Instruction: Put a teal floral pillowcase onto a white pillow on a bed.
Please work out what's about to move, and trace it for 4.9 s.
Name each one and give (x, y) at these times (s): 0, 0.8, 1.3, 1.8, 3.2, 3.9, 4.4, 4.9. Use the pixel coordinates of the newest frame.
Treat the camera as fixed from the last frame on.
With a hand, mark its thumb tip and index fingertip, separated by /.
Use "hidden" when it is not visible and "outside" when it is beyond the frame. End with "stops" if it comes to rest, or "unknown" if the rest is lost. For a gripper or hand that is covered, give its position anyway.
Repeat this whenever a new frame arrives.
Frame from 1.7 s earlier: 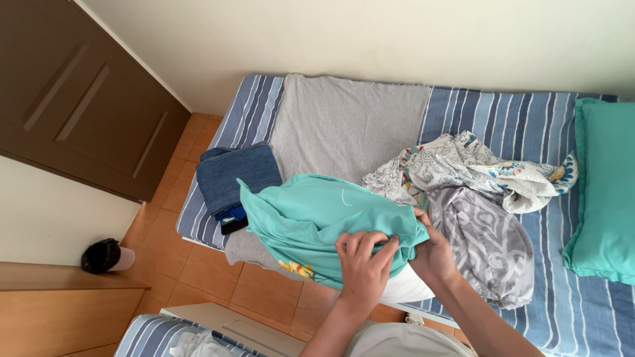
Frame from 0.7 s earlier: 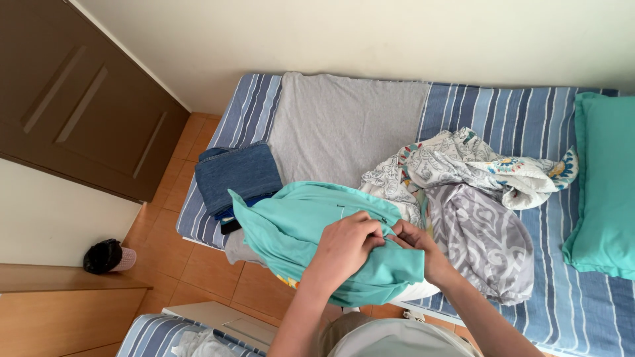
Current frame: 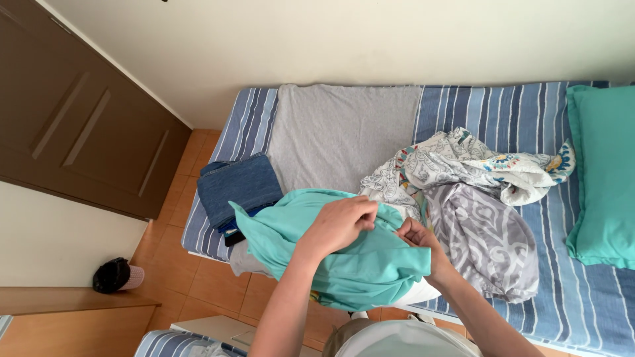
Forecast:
teal floral pillowcase: (332, 253) (340, 238) (337, 224) (332, 222) (322, 233) (326, 221) (322, 227) (329, 219)
white pillow: (417, 293) (412, 290) (418, 284) (410, 285) (401, 289) (402, 283) stops
left hand: (372, 228)/(364, 223) (376, 224)/(361, 219) (409, 267)/(419, 257) (402, 245)/(397, 236) (386, 203)/(378, 200) (386, 230)/(378, 216) (375, 240)/(374, 234) (389, 251)/(381, 239)
right hand: (397, 235)/(398, 239) (409, 231)/(403, 215) (417, 214)/(414, 211) (424, 219)/(415, 214) (410, 230)/(401, 223) (422, 216)/(411, 209) (403, 221)/(397, 210) (421, 211)/(408, 202)

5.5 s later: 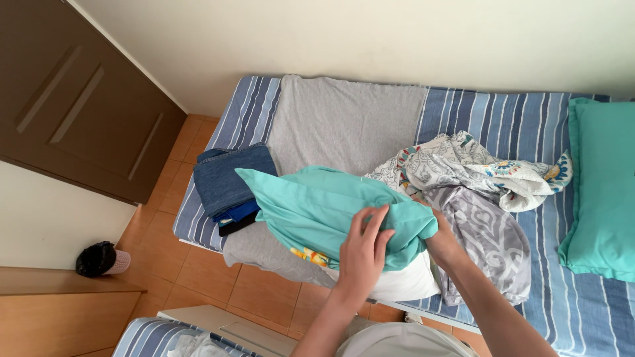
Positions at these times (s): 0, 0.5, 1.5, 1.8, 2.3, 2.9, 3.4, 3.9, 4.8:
teal floral pillowcase: (332, 216) (331, 219) (365, 225) (377, 222) (380, 212) (404, 208) (420, 197) (423, 197) (451, 210)
white pillow: (405, 283) (395, 286) (386, 287) (389, 286) (390, 282) (381, 277) (377, 266) (378, 270) (387, 272)
left hand: (393, 230)/(388, 210) (398, 228)/(385, 204) (368, 216)/(360, 201) (382, 211)/(370, 201) (344, 208)/(331, 197) (331, 209)/(324, 206) (346, 210)/(339, 204) (352, 211)/(359, 209) (356, 210)/(361, 204)
right hand: (412, 215)/(407, 202) (413, 225)/(409, 216) (428, 222)/(419, 208) (502, 185)/(504, 179) (398, 223)/(408, 191) (424, 205)/(430, 185) (389, 237)/(391, 235) (386, 240)/(392, 241) (394, 195)/(402, 188)

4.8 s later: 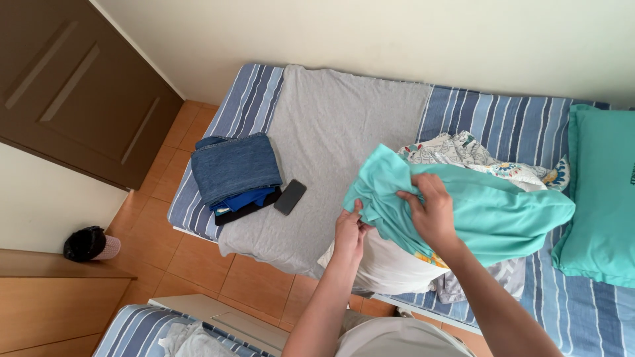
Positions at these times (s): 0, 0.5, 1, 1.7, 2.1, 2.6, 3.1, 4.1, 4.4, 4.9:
teal floral pillowcase: (456, 210) (456, 211) (462, 211) (465, 217) (465, 215) (452, 206) (441, 205) (427, 189) (419, 191) (411, 191)
white pillow: (389, 268) (388, 268) (400, 272) (397, 278) (398, 276) (395, 272) (392, 272) (398, 264) stops
left hand: (359, 205)/(364, 199) (346, 223)/(350, 228) (390, 220)/(378, 206) (359, 232)/(357, 236) (386, 203)/(377, 196) (365, 204)/(361, 213) (356, 205)/(350, 200) (384, 214)/(384, 221) (374, 228)/(373, 234) (365, 230)/(364, 239)
right hand: (401, 192)/(410, 185) (427, 195)/(434, 189) (419, 190)/(432, 185) (436, 192)/(444, 198) (405, 202)/(420, 185) (416, 219)/(424, 210) (406, 232)/(414, 229) (412, 235)/(418, 232) (428, 223)/(438, 207) (443, 194)/(452, 174)

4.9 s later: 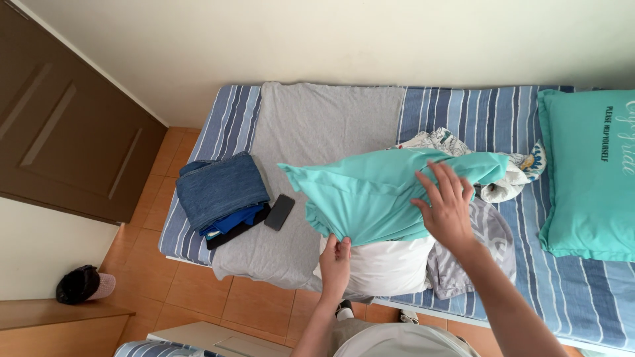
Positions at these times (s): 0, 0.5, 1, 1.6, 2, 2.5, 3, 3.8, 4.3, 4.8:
teal floral pillowcase: (387, 193) (370, 203) (350, 219) (313, 222) (309, 228) (301, 234) (309, 227) (313, 226) (315, 237) (342, 225)
white pillow: (385, 266) (389, 274) (384, 277) (383, 280) (379, 283) (381, 285) (377, 299) (379, 287) (387, 292) (397, 292)
left hand: (349, 237)/(349, 246) (387, 225)/(370, 206) (382, 215)/(358, 194) (372, 212)/(362, 207) (337, 217)/(334, 220) (332, 230)/(331, 226) (309, 227)/(310, 221) (323, 210)/(325, 212) (300, 207)/(304, 216) (375, 178)/(364, 186)
right hand: (416, 193)/(420, 173) (385, 212)/(395, 190) (438, 216)/(456, 189) (396, 236)/(393, 224) (403, 250)/(395, 242) (381, 225)/(373, 225) (398, 241)/(392, 246) (398, 228)/(392, 229) (395, 239)/(399, 231) (405, 252)/(397, 260)

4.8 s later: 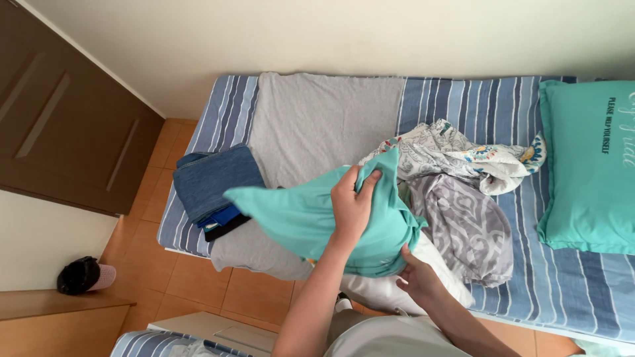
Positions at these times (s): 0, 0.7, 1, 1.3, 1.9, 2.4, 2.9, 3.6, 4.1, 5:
teal floral pillowcase: (342, 218) (410, 196) (410, 189) (412, 177) (416, 174) (442, 204) (449, 208) (470, 216) (438, 190) (412, 119)
white pillow: (397, 286) (401, 280) (400, 277) (396, 268) (367, 243) (323, 235) (327, 232) (353, 271) (379, 255) (356, 179)
left hand: (377, 171)/(365, 179) (372, 225)/(342, 205) (354, 219)/(352, 212) (346, 205)/(353, 202) (344, 208)/(351, 198) (329, 226)/(336, 227) (349, 216)/(355, 225) (308, 229)/(306, 235) (357, 236)/(354, 228) (358, 222)/(356, 221)
right hand: (405, 246)/(397, 254) (458, 237)/(446, 234) (463, 231)/(451, 228) (458, 217)/(448, 215) (389, 213)/(399, 191) (401, 197)/(401, 179) (436, 192)/(441, 180) (515, 160)/(515, 179) (387, 168)/(413, 141) (374, 220)/(391, 227)

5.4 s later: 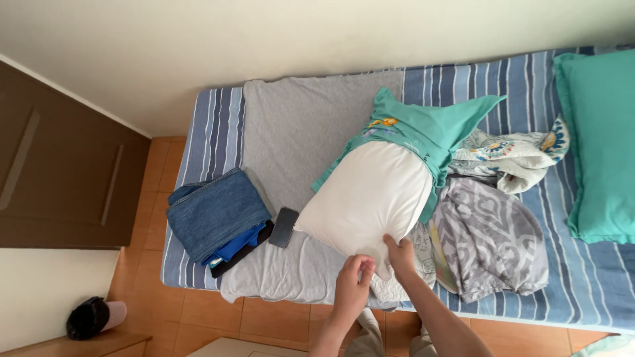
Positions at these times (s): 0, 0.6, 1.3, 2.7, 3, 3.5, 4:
teal floral pillowcase: (422, 134) (422, 134) (422, 177) (435, 212) (444, 206) (464, 166) (393, 228)
white pillow: (367, 198) (407, 308) (425, 319) outside outside outside (509, 350)
left hand: (373, 264)/(372, 262) (413, 228)/(417, 220) (416, 207)/(417, 205) (418, 271)/(415, 261) (419, 273)/(412, 261) (413, 261)/(415, 252) (349, 216)/(332, 206)
right hand: (385, 235)/(385, 239) (412, 321)/(419, 327) (430, 319)/(460, 335) (439, 277)/(452, 257) (440, 280)/(445, 273) (457, 261)/(479, 291) (411, 329)/(435, 343)

